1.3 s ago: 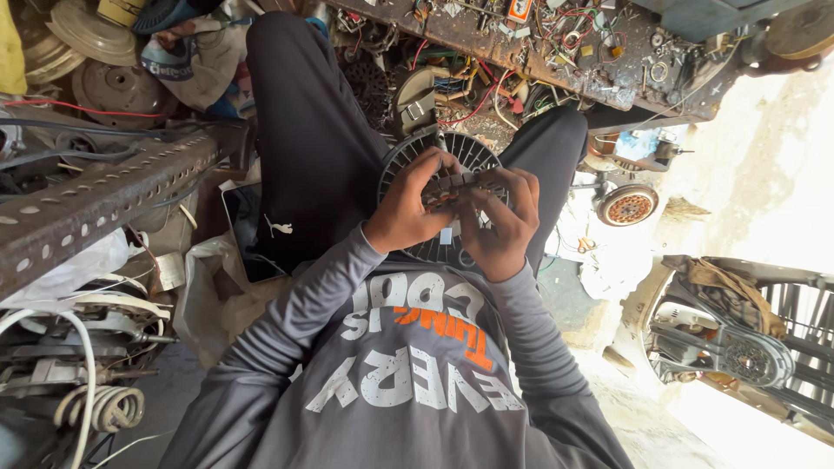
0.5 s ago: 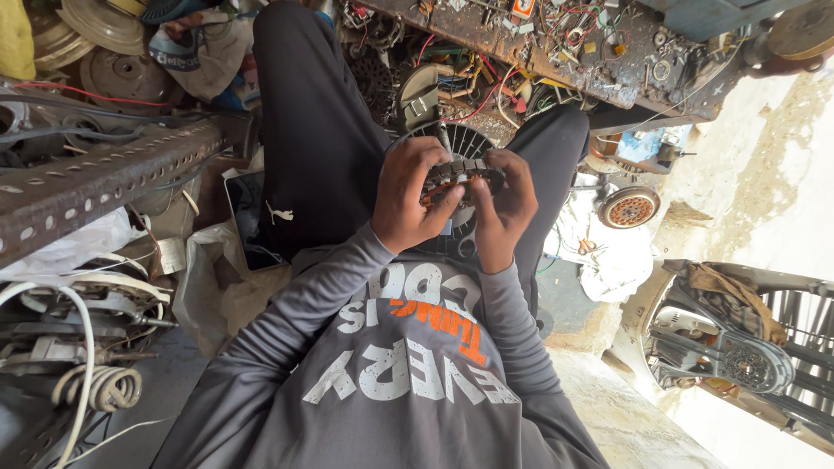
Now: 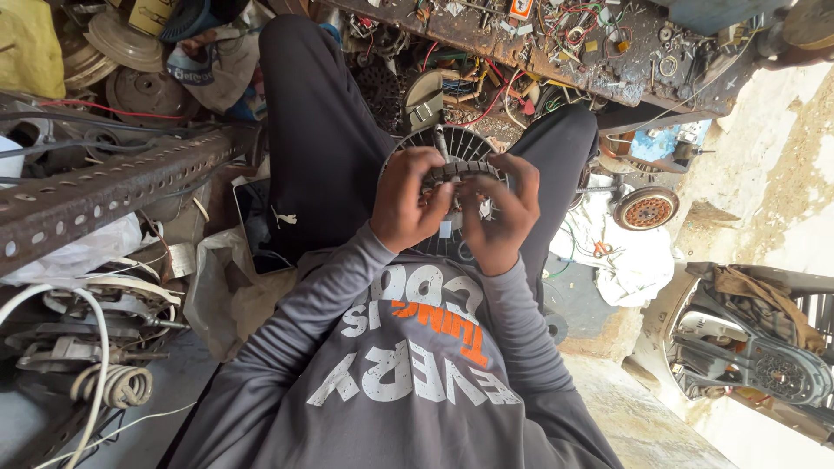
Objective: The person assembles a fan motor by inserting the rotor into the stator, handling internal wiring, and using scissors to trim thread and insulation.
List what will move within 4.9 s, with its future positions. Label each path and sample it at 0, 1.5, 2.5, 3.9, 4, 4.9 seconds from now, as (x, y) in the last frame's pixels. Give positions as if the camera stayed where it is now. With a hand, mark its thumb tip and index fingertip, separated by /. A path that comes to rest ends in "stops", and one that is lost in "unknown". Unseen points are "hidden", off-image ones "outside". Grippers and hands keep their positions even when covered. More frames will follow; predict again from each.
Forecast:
copper-wound fan stator with shaft: (459, 176) (477, 159) (453, 175) (458, 200) (456, 196) (459, 203)
left hand: (445, 184)/(438, 159) (454, 164)/(462, 147) (472, 224)/(466, 180) (463, 217)/(446, 185) (460, 213)/(442, 185) (446, 217)/(458, 211)
right hand: (466, 187)/(473, 180) (470, 168)/(483, 151) (486, 148)/(489, 150) (487, 207)/(497, 210) stops

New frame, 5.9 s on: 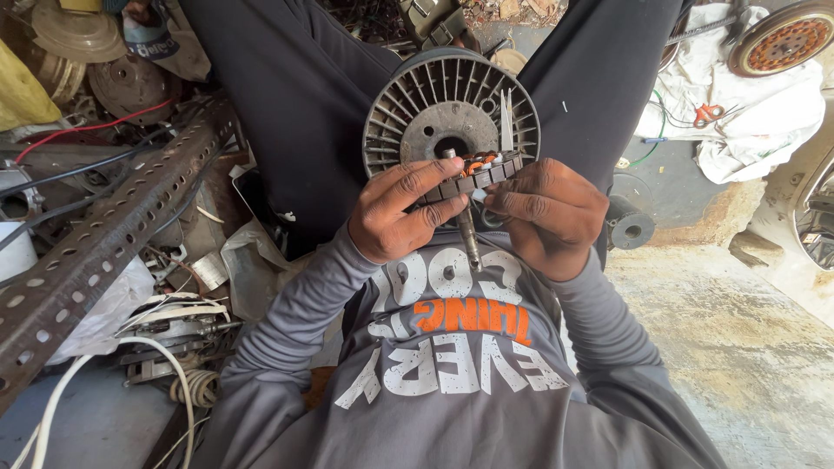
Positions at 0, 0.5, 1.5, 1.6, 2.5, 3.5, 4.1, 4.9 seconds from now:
copper-wound fan stator with shaft: (469, 179) (469, 180) (462, 172) (455, 171) (448, 171) (453, 165) (457, 174) (469, 191)
left hand: (446, 203)/(465, 195) (449, 206)/(468, 197) (446, 194)/(457, 192) (443, 196)/(451, 194) (450, 206)/(414, 215) (453, 203)/(422, 199) (467, 196)/(434, 203) (477, 202)/(443, 182)
right hand: (498, 202)/(494, 194) (485, 199)/(495, 193) (467, 198)/(481, 179) (459, 203)/(481, 183) (465, 192)/(496, 196) (475, 186)/(490, 185) (478, 180)/(498, 180) (538, 195)/(533, 167)

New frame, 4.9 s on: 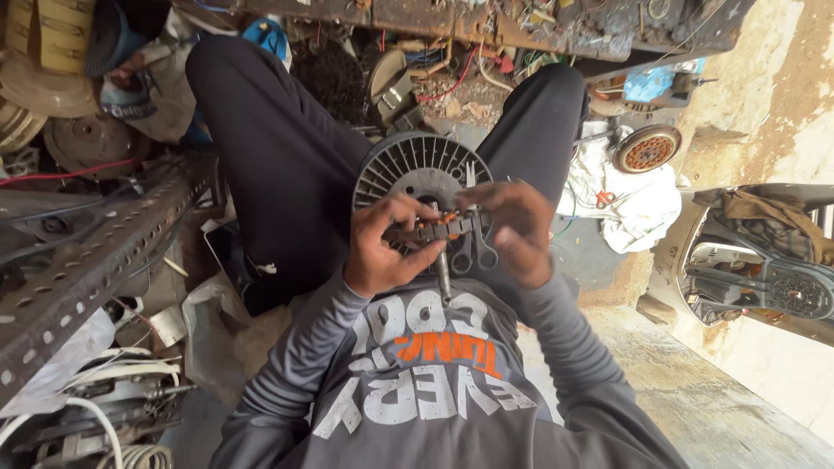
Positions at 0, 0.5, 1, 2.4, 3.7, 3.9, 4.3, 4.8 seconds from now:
copper-wound fan stator with shaft: (439, 228) (435, 228) (431, 229) (409, 225) stops
translucent white plastic bag: (228, 332) (228, 332) (228, 332) (228, 332) (228, 332) (228, 332) (260, 322) (260, 302)
left hand: (444, 240)/(415, 222) (445, 242)/(424, 220) (442, 251)/(425, 219) (428, 197)/(415, 166) (282, 176)/(276, 167) (228, 227)/(192, 220) (249, 254)/(189, 242) (244, 252)/(213, 231)
right hand: (496, 231)/(489, 211) (465, 227)/(467, 216) (464, 227)/(464, 218) (239, 382)/(205, 392) (436, 209)/(428, 168) (428, 238)/(436, 177) (445, 217)/(460, 163) (461, 208)/(475, 168)

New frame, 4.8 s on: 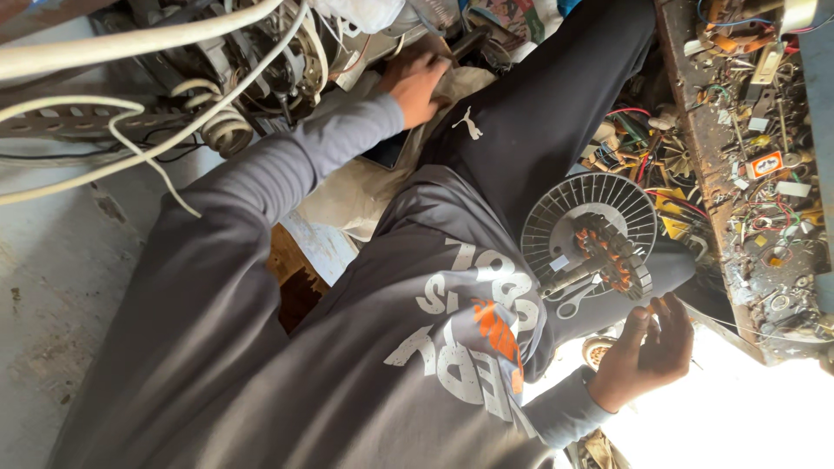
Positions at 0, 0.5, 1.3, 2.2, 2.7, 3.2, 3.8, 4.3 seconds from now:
translucent white plastic bag: (404, 137) (405, 140) (435, 121) (437, 123) (451, 118) (454, 117) (434, 126) (474, 184)
left hand: (432, 101)/(447, 65) (465, 68)/(462, 55) (415, 163)/(412, 147) (413, 122)/(414, 124) (422, 118)/(415, 127) (423, 119)/(417, 130) (408, 97)/(405, 117) (473, 92)/(498, 88)
right hand: (640, 303)/(669, 299) (642, 315)/(671, 310) (471, 198)/(461, 183) (420, 187)/(422, 179) (434, 148)/(435, 152) (436, 146)/(437, 148) (453, 167)/(469, 143) (464, 262)/(459, 234)

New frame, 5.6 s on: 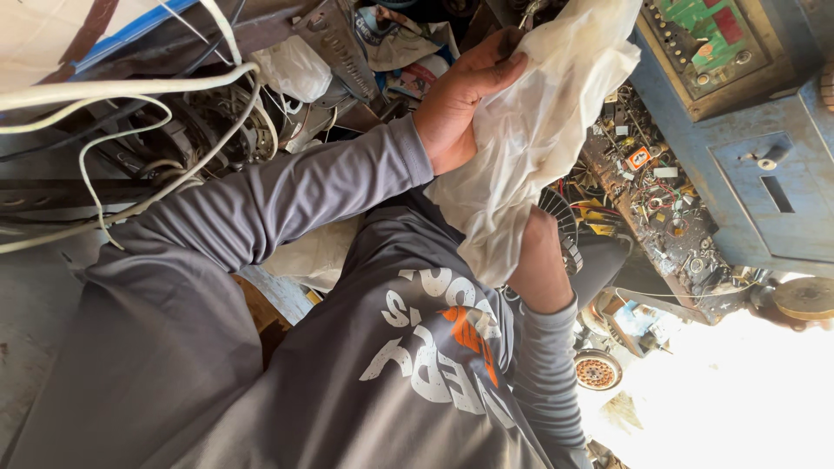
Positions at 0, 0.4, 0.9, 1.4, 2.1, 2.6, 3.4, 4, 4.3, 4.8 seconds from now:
translucent white plastic bag: (534, 137) (506, 139) (443, 193) (453, 196) (463, 198) (467, 195) (372, 175) (429, 168) stops
left hand: (520, 62)/(539, 45) (495, 65)/(511, 49) (425, 130)/(427, 130) (437, 188)/(430, 191) (436, 189)/(431, 194) (427, 184)/(425, 193) (358, 195)/(353, 193) (428, 166)/(418, 159) (517, 164)/(516, 151) (565, 186)/(558, 181)
right hand: (479, 236)/(497, 231) (481, 239)/(479, 235) (446, 248)/(447, 245) (452, 261)/(454, 253) (453, 271)/(451, 261) (477, 255)/(466, 243) (711, 198)/(732, 199) (700, 207)/(713, 202) (705, 207)/(716, 204) (674, 291)/(684, 295)

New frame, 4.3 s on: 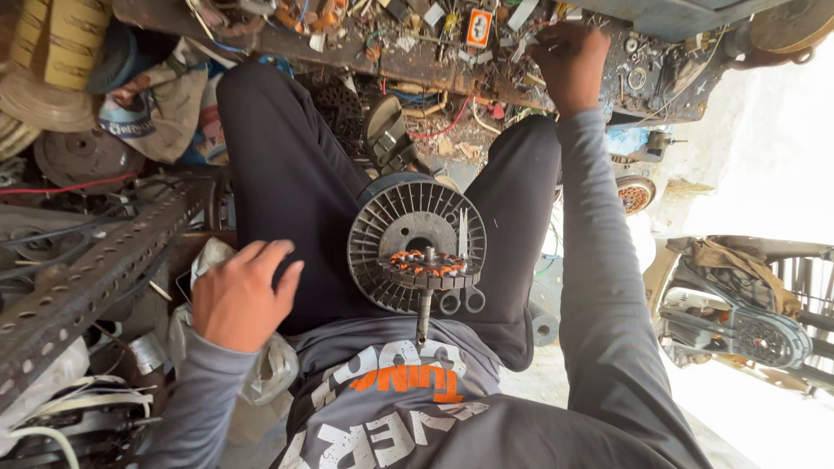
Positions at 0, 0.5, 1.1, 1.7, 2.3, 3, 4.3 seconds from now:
metal scissors: (463, 274) (463, 274) (463, 274) (463, 274) (463, 274) (474, 281) (404, 358)
small white insulation strip: hidden hidden (444, 305) (441, 305) (442, 381) (411, 361) (383, 317)
left hand: (299, 263)/(287, 247) (345, 278)/(335, 278) (399, 331)/(390, 325) (403, 348)/(403, 346) (441, 386)/(429, 384) (408, 358)/(404, 354) (382, 335)/(386, 329)
right hand: (530, 47)/(537, 33) (559, 204)/(570, 202) (444, 312)/(457, 310) (451, 311)/(462, 324) (440, 388)/(472, 399) (468, 315)/(492, 275) (433, 424)/(430, 365)

